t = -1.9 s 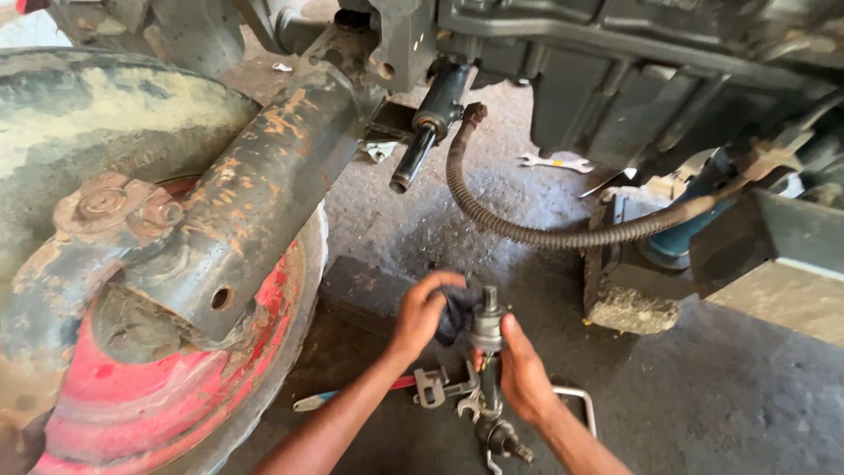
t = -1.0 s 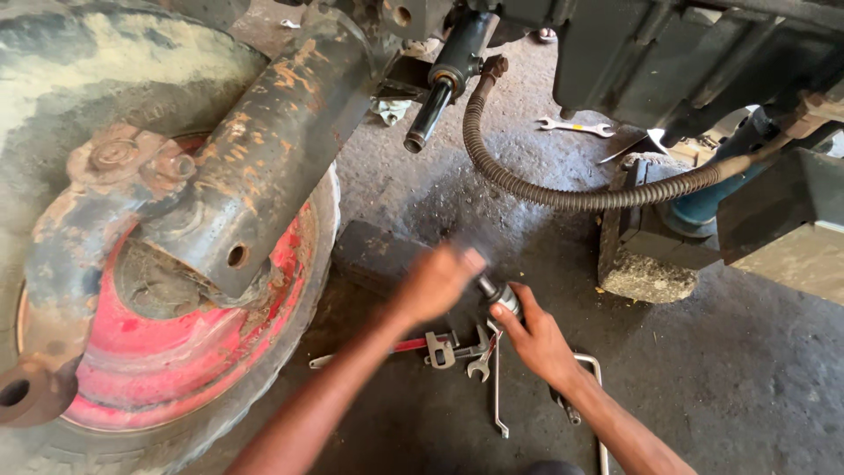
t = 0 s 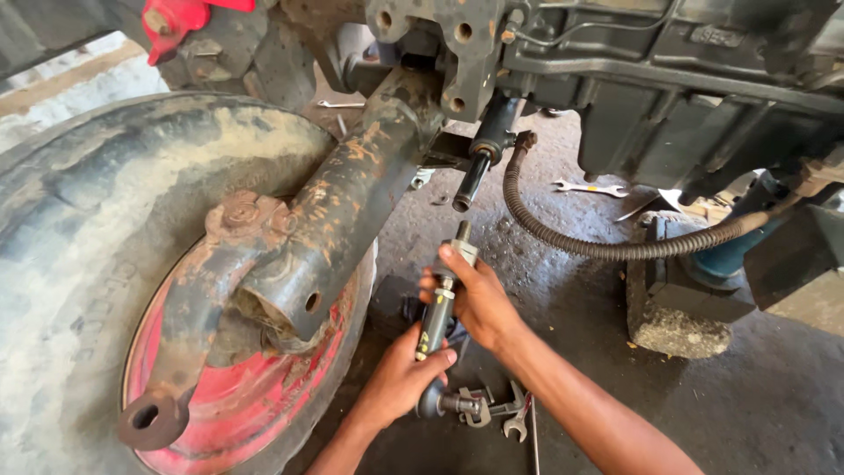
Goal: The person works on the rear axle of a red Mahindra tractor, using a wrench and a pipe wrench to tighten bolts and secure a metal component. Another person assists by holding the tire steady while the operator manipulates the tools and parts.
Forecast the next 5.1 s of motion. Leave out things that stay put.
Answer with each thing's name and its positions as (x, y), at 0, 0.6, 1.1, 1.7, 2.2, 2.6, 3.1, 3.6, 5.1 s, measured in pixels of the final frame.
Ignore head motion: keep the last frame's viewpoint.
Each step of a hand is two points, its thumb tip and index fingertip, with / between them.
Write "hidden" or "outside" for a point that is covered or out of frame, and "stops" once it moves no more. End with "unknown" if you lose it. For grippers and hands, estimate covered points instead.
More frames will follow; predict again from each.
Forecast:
steel tie rod with ball joint: (438, 321) (422, 280) (406, 262) (410, 266) (412, 280) stops
left hand: (452, 348)/(450, 343) (396, 295)/(416, 287) (368, 281)/(394, 278) (413, 302)/(383, 264) (374, 349)/(334, 317) (411, 338)/(380, 306) (374, 340)/(383, 330) (386, 356)/(364, 328) (376, 333)/(400, 332)
right hand: (449, 246)/(440, 251) (446, 210)/(438, 224) (432, 197)/(424, 208) (418, 218)/(412, 236) (405, 225)/(408, 242) (415, 228)/(408, 248) (412, 228)/(412, 250) (409, 231)/(412, 246) (409, 236)/(410, 247)

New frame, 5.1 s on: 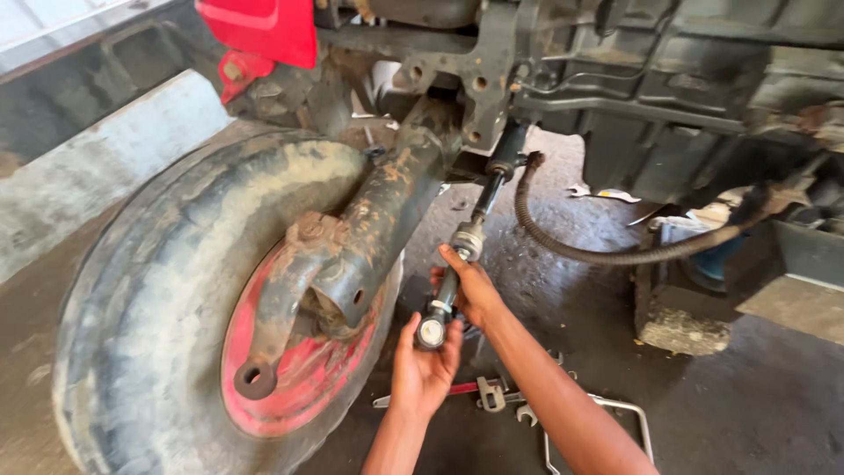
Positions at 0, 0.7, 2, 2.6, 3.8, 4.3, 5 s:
steel tie rod with ball joint: (450, 286) (448, 286) (452, 285) (457, 283) (467, 283) (455, 294) (451, 286)
left hand: (420, 323)/(438, 324) (438, 328)/(435, 316) (426, 333)/(419, 311) (442, 333)/(429, 302) (463, 337)/(450, 305) (448, 343)/(447, 330) (432, 317)/(423, 292)
right hand: (448, 250)/(448, 259) (451, 254)/(449, 259) (453, 252)/(451, 254) (462, 244)/(457, 252) (467, 251)/(462, 254) (456, 262)/(451, 264) (458, 248)/(454, 258)

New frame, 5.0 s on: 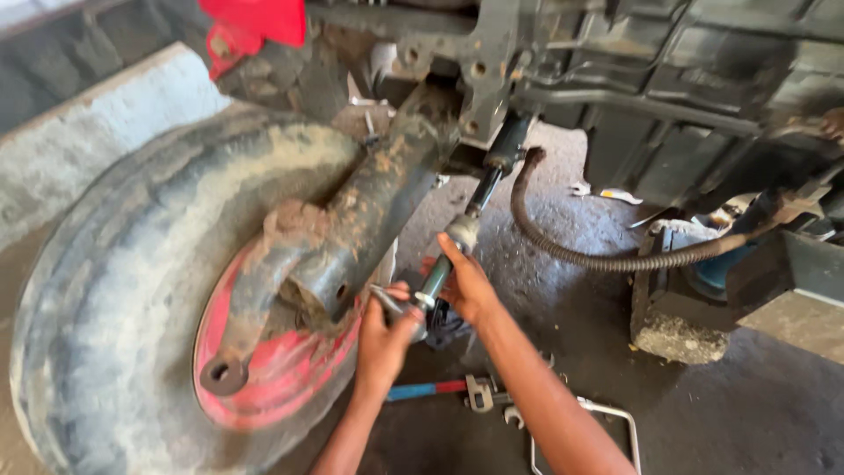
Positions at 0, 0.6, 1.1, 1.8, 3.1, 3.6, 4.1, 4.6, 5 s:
steel tie rod with ball joint: (437, 277) (433, 276) (436, 279) (437, 270) (436, 265) (438, 262) (433, 261) (424, 250) (427, 255)
left hand: (415, 310)/(407, 284) (427, 332)/(427, 320) (385, 344)/(413, 336) (413, 317)/(425, 311) (429, 316)/(426, 295) (393, 330)/(433, 330) (427, 330)/(422, 297) (414, 303)/(412, 293) (377, 290)/(405, 291)
right hand: (445, 236)/(440, 246) (451, 225)/(441, 237) (449, 221)/(444, 228) (455, 214)/(445, 228) (453, 213)/(445, 229) (450, 209)/(443, 223) (458, 201)/(443, 222) (451, 188)/(448, 202) (444, 195)/(433, 215)

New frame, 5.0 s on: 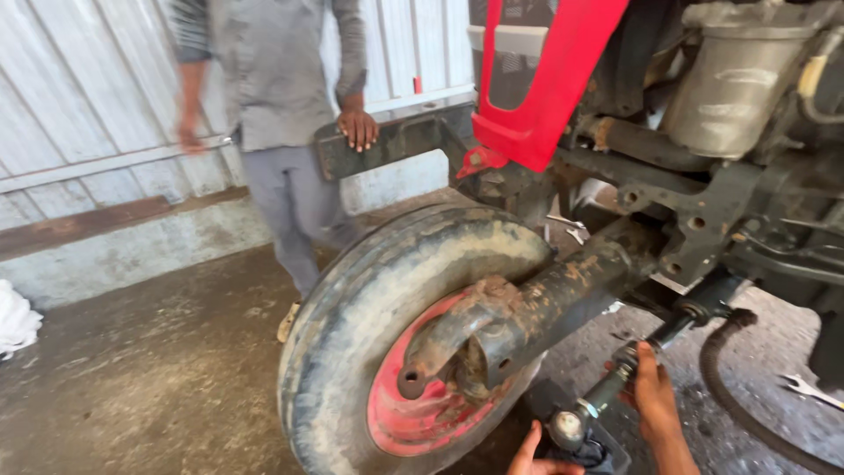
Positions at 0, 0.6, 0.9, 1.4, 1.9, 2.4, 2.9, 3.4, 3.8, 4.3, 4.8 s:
steel tie rod with ball joint: (603, 392) (605, 396) (606, 391) (613, 388) (618, 394) (604, 396) (606, 404) (607, 403) (611, 407) (617, 415) (620, 416)
left hand: (552, 396)/(572, 413) (567, 432)/(561, 417) (587, 422)/(590, 421) (556, 416)/(576, 430) (596, 448)/(579, 409) (604, 418)/(588, 396) (570, 422)/(588, 425) (566, 447)/(564, 428) (597, 452)/(584, 437) (557, 436)/outside outside/(598, 423)
right hand: (644, 344)/(621, 357) (649, 358)/(639, 368) (649, 357)/(633, 368) (639, 355)/(632, 362) (631, 363)/(629, 369) (672, 339)/(627, 292) (669, 327)/(662, 301) (625, 374)/(641, 354) (643, 384)/(651, 365) (641, 383)/(657, 401) (653, 384)/(661, 388)

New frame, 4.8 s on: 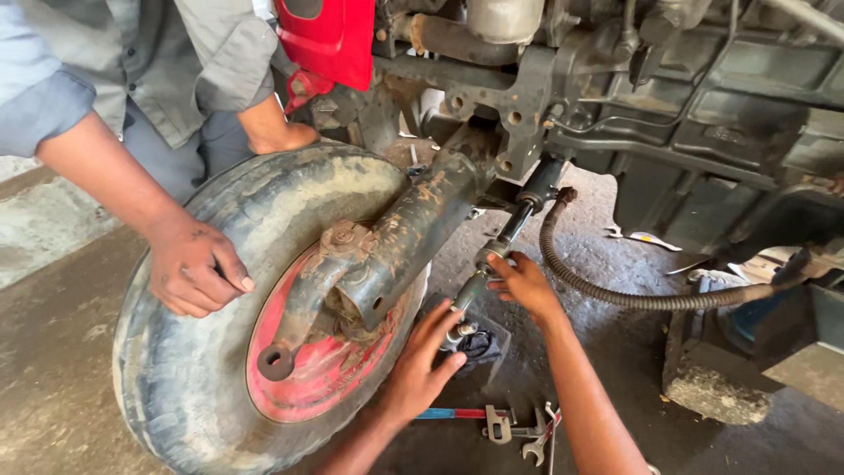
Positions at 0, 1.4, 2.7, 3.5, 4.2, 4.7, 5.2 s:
steel tie rod with ball joint: (468, 293) (469, 280) (473, 280) (476, 286) (493, 293) (484, 305) (490, 300)
left hand: (455, 351)/(444, 309) (441, 332)/(438, 317) (457, 319)/(446, 292) (455, 332)/(445, 301) (478, 350)/(477, 310) (475, 342)/(459, 316) (470, 339)/(469, 326)
right hand: (492, 255)/(504, 255) (489, 243)/(494, 249) (498, 244)/(490, 257) (499, 250)/(498, 262) (502, 261)/(506, 268) (501, 270)/(510, 273) (504, 268)/(506, 270)

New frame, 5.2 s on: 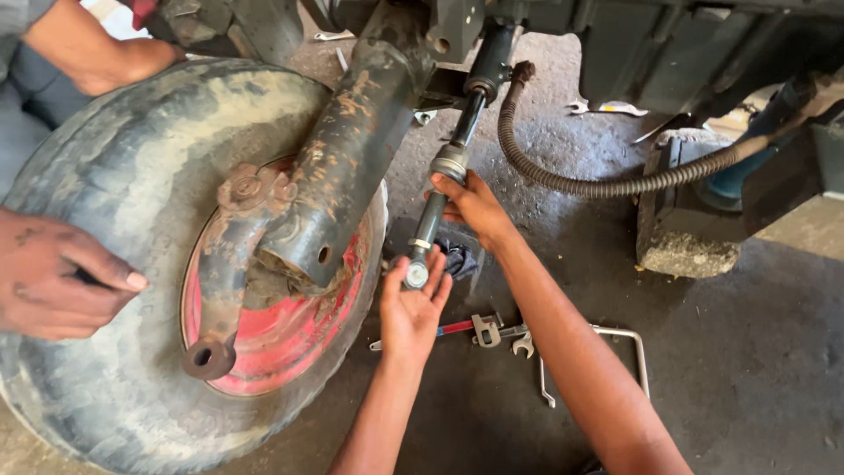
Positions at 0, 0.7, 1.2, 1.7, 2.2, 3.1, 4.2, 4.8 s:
steel tie rod with ball joint: (431, 218) (429, 206) (425, 215) (428, 229) (421, 223) (423, 214) (417, 202) (416, 205)
open-ended spanner with red stripe: (527, 338) (527, 338) (527, 338) (527, 338) (527, 338) (542, 324) (531, 102) (548, 1)
left hand: (415, 268)/(415, 252) (392, 242)/(411, 233) (436, 230)/(436, 230) (440, 230)/(424, 219) (438, 228)/(418, 215) (438, 222)/(414, 201) (437, 178)/(413, 126) (436, 182)/(417, 129)
right hand: (439, 176)/(444, 178) (439, 167)/(447, 171) (470, 215)/(471, 212) (535, 353)/(551, 347) (543, 327)/(541, 314) (560, 360)/(550, 349) (501, 210)/(499, 213) (512, 154)/(506, 143)

